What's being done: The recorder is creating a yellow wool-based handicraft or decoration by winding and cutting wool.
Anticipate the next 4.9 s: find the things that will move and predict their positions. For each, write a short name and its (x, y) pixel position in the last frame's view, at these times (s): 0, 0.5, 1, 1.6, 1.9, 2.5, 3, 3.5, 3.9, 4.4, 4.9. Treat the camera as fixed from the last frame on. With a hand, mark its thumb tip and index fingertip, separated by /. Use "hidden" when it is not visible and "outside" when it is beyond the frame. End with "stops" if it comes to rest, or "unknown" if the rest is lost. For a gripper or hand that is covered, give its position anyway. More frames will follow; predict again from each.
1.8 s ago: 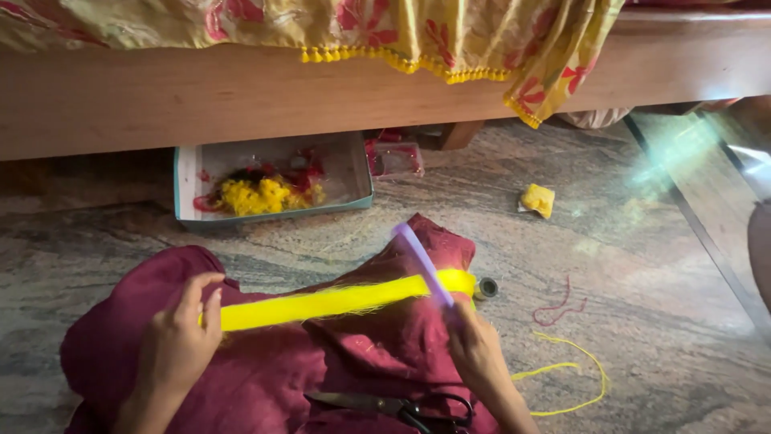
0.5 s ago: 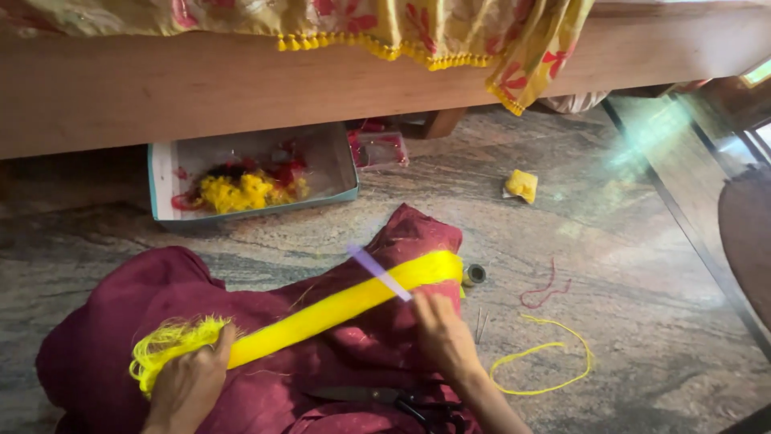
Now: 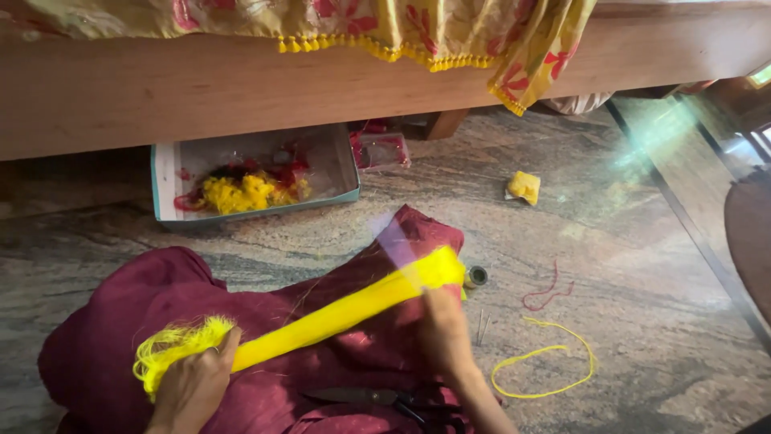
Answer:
long bundle of yellow wool threads: (307, 329) (301, 328) (293, 336) (282, 337) (286, 337) (290, 339) (297, 335) stops
purple plastic comb: (416, 272) (460, 260) (511, 269) (468, 276) (439, 309) (483, 288) (471, 281) (495, 272) (464, 258) (401, 294) (441, 267)
left hand: (220, 356)/(234, 326) (184, 364)/(212, 328) (177, 363)/(208, 332) (153, 376)/(184, 344) (171, 367)/(172, 350) (180, 364)/(193, 345) (178, 369)/(201, 341) unknown
right hand: (431, 301)/(431, 292) (459, 290)/(459, 280) (500, 277)/(511, 269) (468, 288)/(469, 290) (422, 302)/(420, 292) (480, 283)/(486, 263) (460, 280)/(467, 251) (485, 272)/(492, 248) (461, 281)/(463, 246) (440, 303)/(426, 283) (439, 304)/(438, 284)

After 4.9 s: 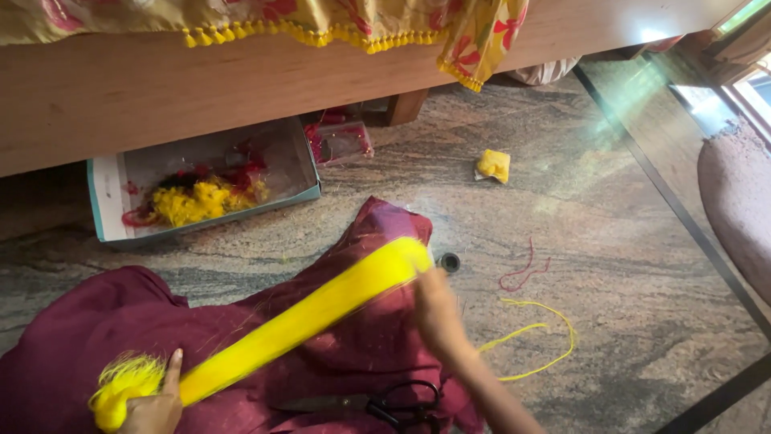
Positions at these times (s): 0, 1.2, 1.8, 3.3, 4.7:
purple plastic comb: (416, 259) (450, 269) (470, 274) (374, 298) (421, 268)
right hand: (416, 297)/(413, 277) (456, 291)/(454, 275) (461, 287)/(463, 279) (402, 327)/(386, 293) (438, 296)/(432, 286)

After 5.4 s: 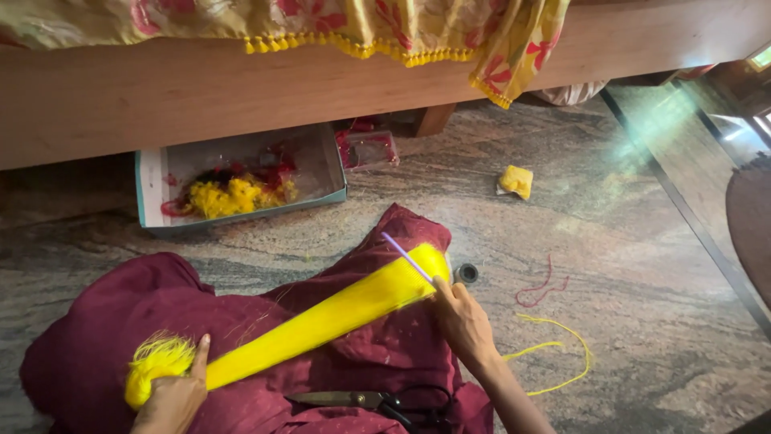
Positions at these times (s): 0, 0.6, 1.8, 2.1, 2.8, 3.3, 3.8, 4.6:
purple plastic comb: (428, 278) (422, 279) (461, 294) (466, 294) (400, 304) (482, 285) (465, 277) (487, 290)
left hand: (181, 385)/(201, 345) (183, 382)/(199, 344) (184, 381)/(201, 342) (184, 382)/(204, 343) (185, 378)/(207, 341) (178, 384)/(201, 345) (179, 380)/(202, 340) (171, 369)/(197, 326)
right hand: (440, 298)/(440, 284) (443, 303)/(432, 281) (468, 310)/(466, 298) (460, 301)/(458, 300) (427, 333)/(415, 304) (475, 292)/(478, 286) (470, 290)/(469, 285) (490, 314)/(488, 314)

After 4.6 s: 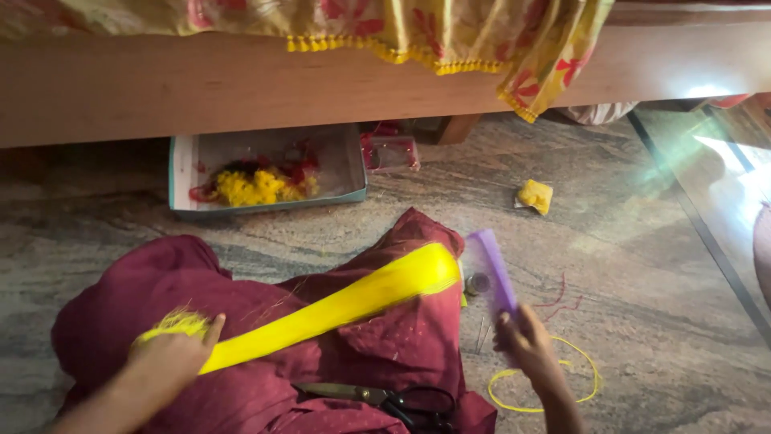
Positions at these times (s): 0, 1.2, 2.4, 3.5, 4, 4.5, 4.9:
long bundle of yellow wool threads: (311, 321) (315, 281) (321, 229) (342, 315) (345, 321) (344, 314) (348, 312)
purple plastic comb: (501, 297) (377, 401) (377, 401) (423, 306) (523, 306) (494, 297) (502, 288)
left hand: (190, 346)/(217, 307) (214, 242)/(189, 234) (281, 133)/(289, 151) (274, 298)/(283, 312) (279, 304)/(287, 322) (281, 308)/(278, 311) (278, 320)/(276, 314)
right hand: (502, 321)/(500, 320) (440, 265)/(425, 262) (376, 308)/(358, 302) (432, 339)/(428, 317) (508, 304)/(509, 308) (488, 309)/(489, 294) (485, 304)/(489, 286)

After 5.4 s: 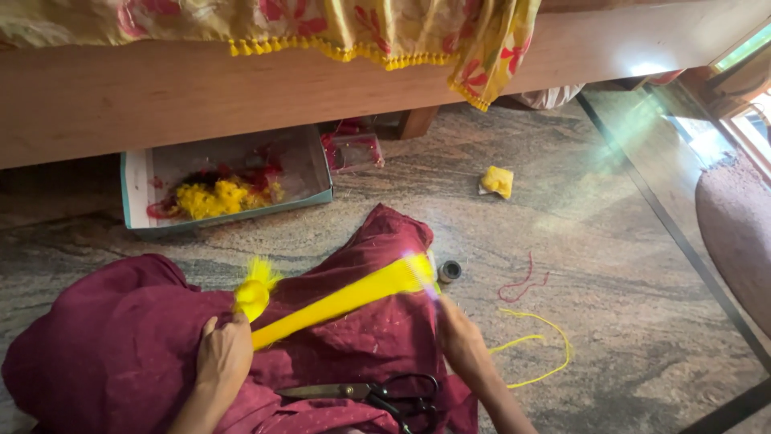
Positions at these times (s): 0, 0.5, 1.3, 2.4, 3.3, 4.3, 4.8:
purple plastic comb: (432, 293) (453, 283) (409, 283) (443, 281) (462, 283) (452, 307) (456, 302)
right hand: (445, 310)/(444, 292) (448, 302)/(449, 285) (412, 314)/(410, 294) (447, 305)/(442, 293) (452, 305)/(452, 293) (449, 323)/(449, 313) (459, 319)/(459, 307)

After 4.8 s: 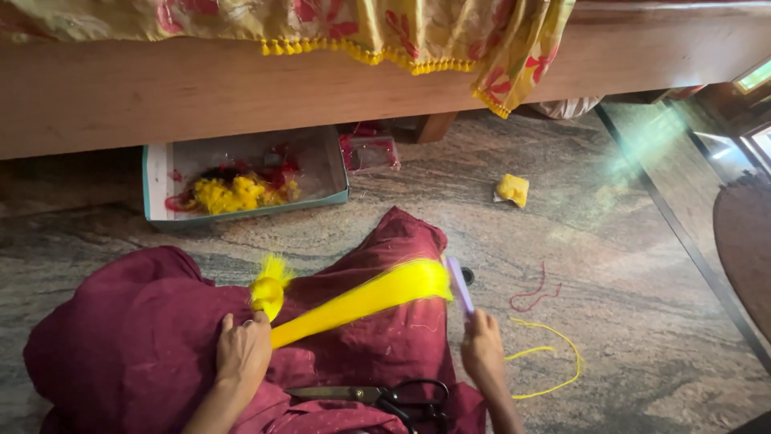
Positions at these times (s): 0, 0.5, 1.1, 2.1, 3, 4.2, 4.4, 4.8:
long bundle of yellow wool threads: (331, 313) (307, 312) (280, 249) (317, 211) (234, 207) (225, 228) (231, 245) (233, 247)
purple plastic comb: (469, 307) (503, 354) (526, 391) (526, 391) hidden hidden hidden hidden
left hand: (258, 330)/(257, 321) (232, 266)/(240, 281) (242, 164)/(256, 186) (319, 232)/(381, 220) (283, 122)/(326, 70) (227, 89)/(279, 75) (233, 105)/(280, 89) (232, 107)/(272, 94)
right hand: (471, 324)/(470, 313) (501, 349)/(507, 349) (308, 280)/(290, 291) (329, 193)/(325, 210) (299, 202)/(299, 171) (271, 210)/(268, 200) (279, 216)/(278, 200) (279, 215)/(275, 194)

